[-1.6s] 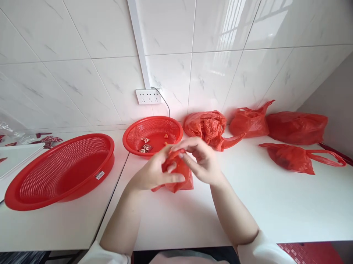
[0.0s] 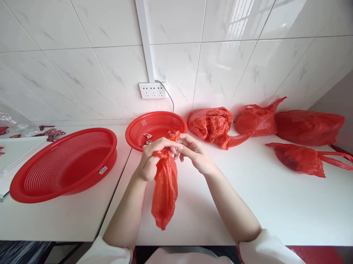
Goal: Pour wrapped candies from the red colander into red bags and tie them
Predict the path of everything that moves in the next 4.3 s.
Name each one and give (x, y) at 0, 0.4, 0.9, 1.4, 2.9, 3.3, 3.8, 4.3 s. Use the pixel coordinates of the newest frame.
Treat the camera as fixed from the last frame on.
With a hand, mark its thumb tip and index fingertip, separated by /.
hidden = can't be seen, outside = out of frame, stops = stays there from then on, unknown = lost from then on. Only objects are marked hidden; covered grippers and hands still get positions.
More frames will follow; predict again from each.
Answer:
red plastic bag: (165, 188) (174, 171) (173, 172) (192, 160) (320, 173) (328, 181) stops
red plastic bag: hidden hidden hidden hidden hidden hidden (182, 126) (150, 130)
crumpled red plastic bag: hidden hidden hidden hidden hidden hidden (201, 139) (218, 136)
left hand: (163, 150)/(180, 146) (160, 140)/(162, 146) (149, 138)/(148, 152) (122, 129)/(131, 155) (161, 145)/(162, 150) (161, 146)/(162, 150) (181, 144)/(176, 134) (148, 127)/(157, 132)
right hand: (178, 147)/(174, 142) (193, 141)/(192, 143) (202, 136)/(203, 145) (256, 117)/(248, 139) (321, 149)/(324, 149) (226, 138)/(229, 134) (205, 137)/(204, 136) (226, 128)/(227, 125)

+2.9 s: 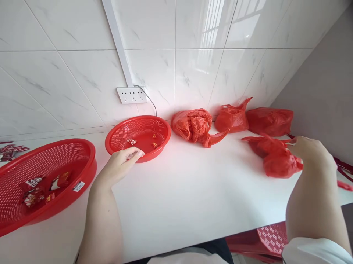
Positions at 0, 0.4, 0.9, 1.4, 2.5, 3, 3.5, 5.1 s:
red plastic bag: (280, 161) (289, 168) stops
red plastic bag: hidden hidden (158, 132) (124, 139) (146, 149) (159, 149) (160, 159) (159, 189)
crumpled red plastic bag: hidden hidden (181, 143) (198, 138) (192, 157) stops
left hand: (142, 153)/(144, 158) (143, 154)/(145, 158) (162, 150)/(158, 140) (127, 136)/(138, 140) (148, 143)/(149, 142) (141, 156)/(140, 158) (162, 155)/(159, 143) (150, 187)/(137, 206)
right hand: (279, 141)/(281, 141) (207, 139)/(209, 135) (185, 141)/(185, 140) (204, 130)/(205, 127) (180, 143)/(179, 144) (189, 140)/(185, 138) (176, 150)/(174, 149) (200, 161)/(200, 161)

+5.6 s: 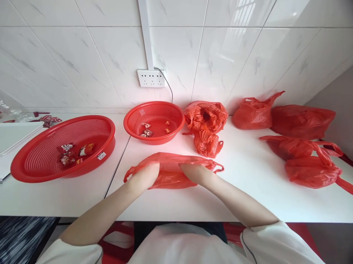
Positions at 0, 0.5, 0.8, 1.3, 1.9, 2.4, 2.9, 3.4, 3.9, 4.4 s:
red plastic colander: (154, 122) (154, 122) (154, 122) (154, 122) (154, 122) (153, 112) (156, 108) (159, 103) (159, 105) (167, 103)
red plastic bag: (171, 166) (169, 169) (171, 166) (169, 165) (171, 157) stops
small orange wrapped candy: (168, 122) (168, 122) (168, 122) (168, 122) (168, 122) (168, 111) (169, 126) (170, 142) (172, 159) (172, 159)
small orange wrapped candy: (167, 131) (167, 131) (167, 131) (167, 131) (167, 131) (164, 124) (168, 127) (171, 131) (170, 132) (176, 134)

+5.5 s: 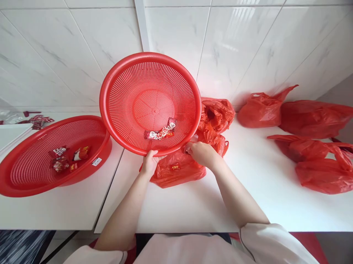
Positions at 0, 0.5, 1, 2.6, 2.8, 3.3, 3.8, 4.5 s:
red plastic colander: (151, 104) (180, 105) hidden (155, 105) (156, 105) (171, 109) (144, 100) (175, 110)
small orange wrapped candy: (170, 133) hidden hidden (182, 163) stops
red and white wrapped candy: (151, 135) (164, 135) hidden (189, 150) (189, 151) hidden hidden hidden
dark red wrapped candy: hidden hidden hidden (167, 139) (169, 140) (178, 155) (172, 163) hidden
red and white wrapped candy: (172, 123) (191, 130) hidden (169, 129) (170, 129) (180, 134) (163, 126) (178, 142)
left hand: (158, 150)/(161, 146) (166, 157)/(169, 154) unknown
right hand: (190, 149)/(189, 152) (179, 146)/(173, 136) (180, 151)/(179, 146) (192, 152)/(188, 154) (189, 143)/(187, 144) (177, 160)/(171, 155) (182, 161)/(182, 163) (176, 155)/(175, 144)

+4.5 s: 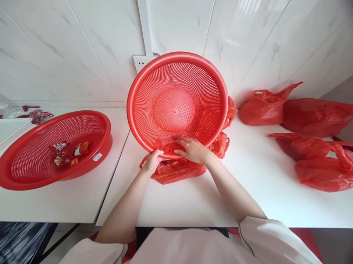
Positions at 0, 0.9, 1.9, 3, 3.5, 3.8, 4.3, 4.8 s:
red colander with white label: (56, 150) (56, 150) (52, 153) hidden (154, 120) stops
red plastic colander: (177, 105) (148, 95) (188, 73) outside (48, 159) (33, 153) stops
red plastic bag: (176, 170) (176, 170) (176, 170) (176, 170) (176, 170) (176, 170) (175, 169) (191, 189)
red and white wrapped candy: (178, 139) (190, 150) (190, 150) (190, 150) (190, 150) (190, 150) (190, 150) hidden
left hand: (164, 151)/(166, 151) (149, 143)/(151, 141) (83, 173)/(57, 177) unknown
right hand: (176, 151)/(175, 140) (193, 139)/(189, 123) (214, 123)/(221, 113) (127, 172)/(129, 157) (84, 174)/(91, 154) (104, 180)/(102, 154) (206, 153)/(209, 153) (242, 102)/(229, 102)

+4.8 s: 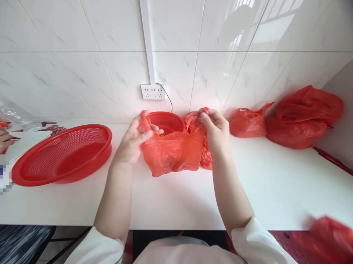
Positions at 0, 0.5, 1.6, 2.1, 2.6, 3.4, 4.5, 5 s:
red plastic bag: (173, 152) (168, 169) (163, 166) (168, 155) (177, 158) (288, 160) stops
crumpled red plastic bag: (206, 156) (206, 156) (206, 156) (206, 156) (206, 156) (206, 156) (206, 156) (188, 160)
left hand: (147, 130)/(145, 115) (172, 134)/(175, 144) (160, 138)/(172, 137) (160, 128)/(163, 132) (154, 136)/(155, 122) (155, 147)/(162, 135) (168, 160)/(171, 159) (183, 169)/(180, 156)
right hand: (209, 114)/(204, 115) (177, 139)/(173, 134) (175, 139)/(172, 132) (187, 137)/(187, 137) (203, 124)/(197, 126) (189, 142)/(189, 143) (253, 148)/(250, 143) (195, 157)/(193, 152)

